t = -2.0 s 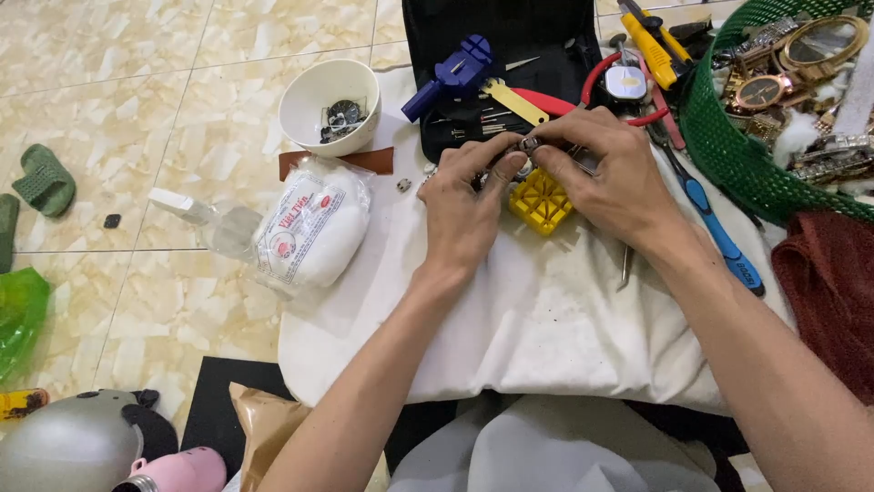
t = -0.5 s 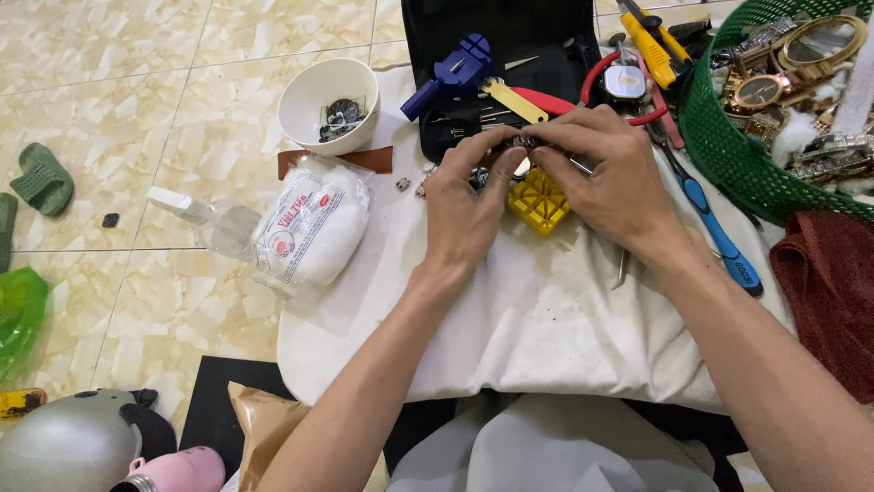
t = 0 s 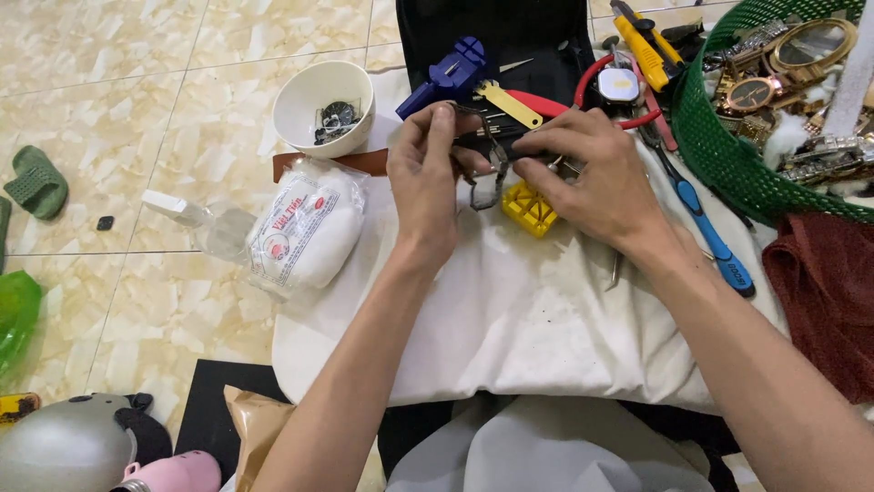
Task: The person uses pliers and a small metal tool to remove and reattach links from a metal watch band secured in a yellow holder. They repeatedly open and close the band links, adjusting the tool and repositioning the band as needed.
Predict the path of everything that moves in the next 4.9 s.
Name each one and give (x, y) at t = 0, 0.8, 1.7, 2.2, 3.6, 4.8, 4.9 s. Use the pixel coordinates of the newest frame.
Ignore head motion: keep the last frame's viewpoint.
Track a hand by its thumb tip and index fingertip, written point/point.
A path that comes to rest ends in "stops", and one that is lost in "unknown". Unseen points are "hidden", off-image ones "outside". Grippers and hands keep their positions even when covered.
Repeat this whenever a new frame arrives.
metal link watch band: (492, 171) (531, 200) (534, 202) (535, 201) (536, 210) stops
small white-tipped hammer: hidden hidden hidden hidden (581, 138) (590, 136) (579, 156)
left hand: (442, 111)/(452, 108) (533, 171)/(534, 154) (532, 173)/(531, 157) (531, 171)/(530, 158) (444, 162)/(455, 136) (472, 170)/(472, 167) (469, 162)/(471, 159)
right hand: (526, 167)/(518, 152) (555, 165)/(554, 159) (545, 170)/(549, 167) (547, 170)/(547, 164) (590, 139)/(586, 137) (582, 135)/(584, 134) (547, 172)/(576, 158)

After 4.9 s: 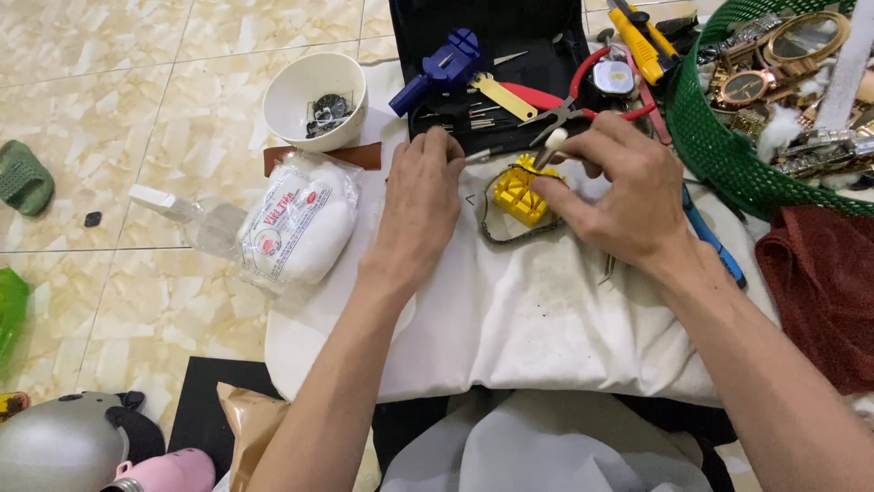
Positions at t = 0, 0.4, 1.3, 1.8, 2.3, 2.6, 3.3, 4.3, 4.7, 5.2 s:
metal link watch band: (523, 209) (520, 209) (522, 221) (532, 221) (531, 231) (545, 225) (536, 216) stops
yellow band holder block: (526, 191) (526, 192) (527, 193) (534, 189) (528, 187) (539, 180) stops
small white-tipped hammer: (565, 156) (558, 165) (562, 169) (562, 159) (554, 172) (566, 153) (576, 137) (572, 153) (584, 142) (581, 134)
thin metal pin punch: (475, 156) (492, 141) (487, 174) (501, 186) (497, 178) (505, 181) (482, 156) (524, 133) stops
left hand: (458, 162)/(460, 159) (496, 143)/(497, 133) (495, 148)/(480, 158) (526, 193)/(520, 173) (512, 173)/(517, 168) (520, 183)/(520, 173) (499, 169)/(508, 156) (535, 140)/(537, 122) (546, 138)/(541, 124) (545, 142)/(541, 130)
right hand: (535, 172)/(563, 158) (549, 165)/(552, 167) (560, 168)/(560, 179) (559, 161)/(560, 165) (561, 185)/(562, 183) (570, 169)/(568, 160) (579, 152)/(581, 141) (581, 148)/(573, 150) (592, 141)/(579, 139) (594, 139)/(576, 131)

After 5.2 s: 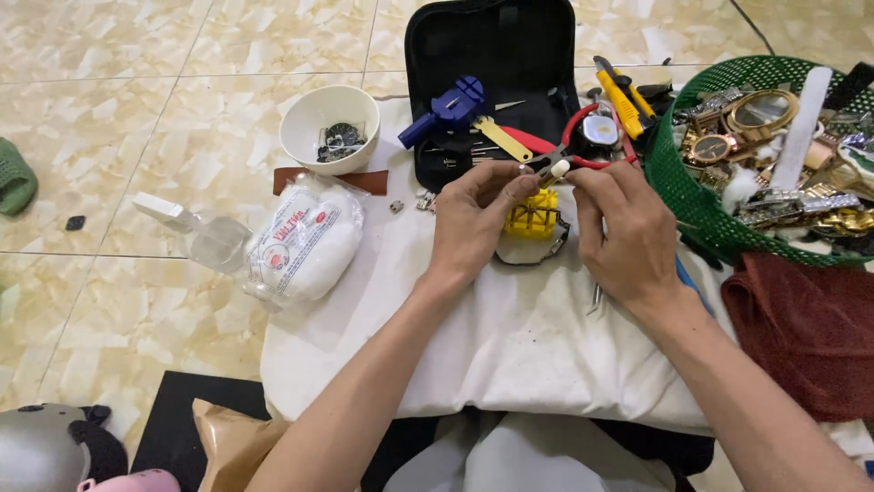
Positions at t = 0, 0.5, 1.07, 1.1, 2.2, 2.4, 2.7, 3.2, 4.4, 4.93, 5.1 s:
small white-tipped hammer: (569, 176) (576, 170) (577, 170) (577, 171) (578, 171) (578, 172) (572, 173) (566, 184) (561, 195) (571, 195) (570, 194)
thin metal pin punch: (523, 171) (528, 174) (528, 174) (528, 174) (532, 179) (534, 180) (531, 183) (523, 173) (500, 202) (499, 199) (502, 195)
left hand: (537, 181)/(532, 170) (538, 185)/(533, 173) (537, 184)/(531, 171) (536, 184)/(531, 171) (540, 189)/(535, 170) (543, 191)/(539, 172) (539, 196)/(537, 173) (531, 184)/(533, 167) (482, 181)/(495, 185) (495, 205)/(494, 203) (500, 200)/(495, 204)
right hand: (580, 181)/(565, 174) (588, 172)/(579, 166) (588, 171)/(579, 168) (589, 170)/(580, 168) (590, 172)/(581, 166) (589, 171)/(579, 167) (583, 173)/(572, 167) (570, 182)/(567, 181) (565, 191)/(560, 190) (560, 207)/(569, 205) (562, 208)/(570, 210)

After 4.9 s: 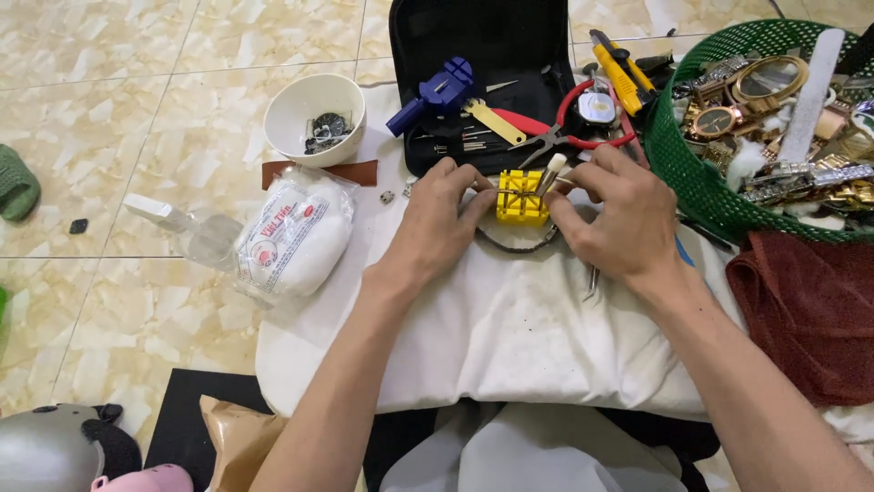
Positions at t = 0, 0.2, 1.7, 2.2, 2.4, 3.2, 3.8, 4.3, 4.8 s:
small white-tipped hammer: (567, 180) (566, 180) (570, 174) (551, 188) (543, 200) (555, 202) (572, 163) (573, 161) (574, 173)
thin metal pin punch: (492, 187) (495, 184) (489, 183) hidden hidden hidden (519, 156) stops
left hand: (487, 194)/(487, 192) (492, 189)/(487, 193) (497, 191)/(485, 195) (497, 195)/(488, 192) (494, 198)/(487, 195) (497, 197)/(494, 183) (530, 168)/(533, 151) stops
right hand: (555, 193)/(564, 191) (558, 195)/(566, 196) (574, 186)/(571, 187) (550, 192)/(540, 186) (549, 202)/(535, 198) (558, 199)/(549, 198) (578, 165)/(571, 161) (578, 163)/(573, 159) (580, 172)/(578, 176)

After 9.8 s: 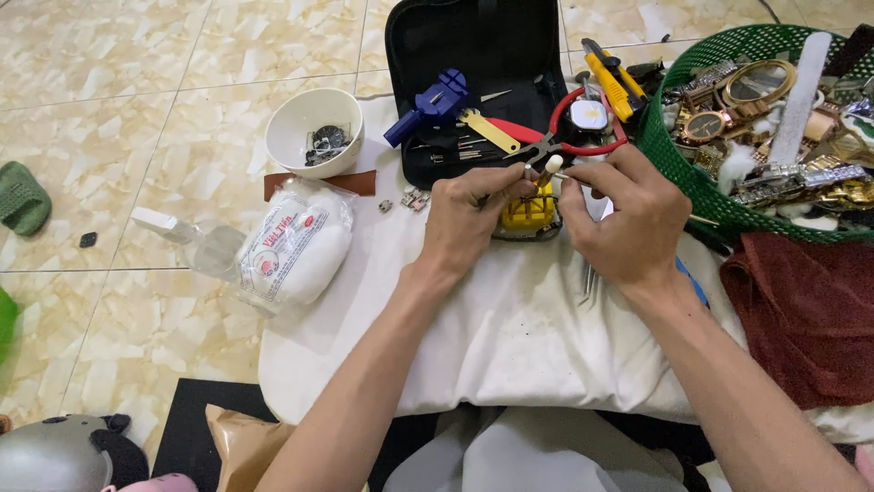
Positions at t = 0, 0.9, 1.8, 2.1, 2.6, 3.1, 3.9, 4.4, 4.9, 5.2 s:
small white-tipped hammer: (565, 176) (565, 172) (565, 172) (565, 172) (565, 174) (569, 173) (568, 171) (570, 154) (560, 147) (558, 150)
right hand: (570, 176)/(570, 174) (572, 172)/(567, 171) (572, 172)/(567, 170) (570, 174)/(567, 171) (570, 173)/(567, 173) (576, 173)/(569, 171) (575, 171)/(569, 169) (577, 152)/(564, 145) (578, 149)/(563, 143) (580, 144)/(565, 155)

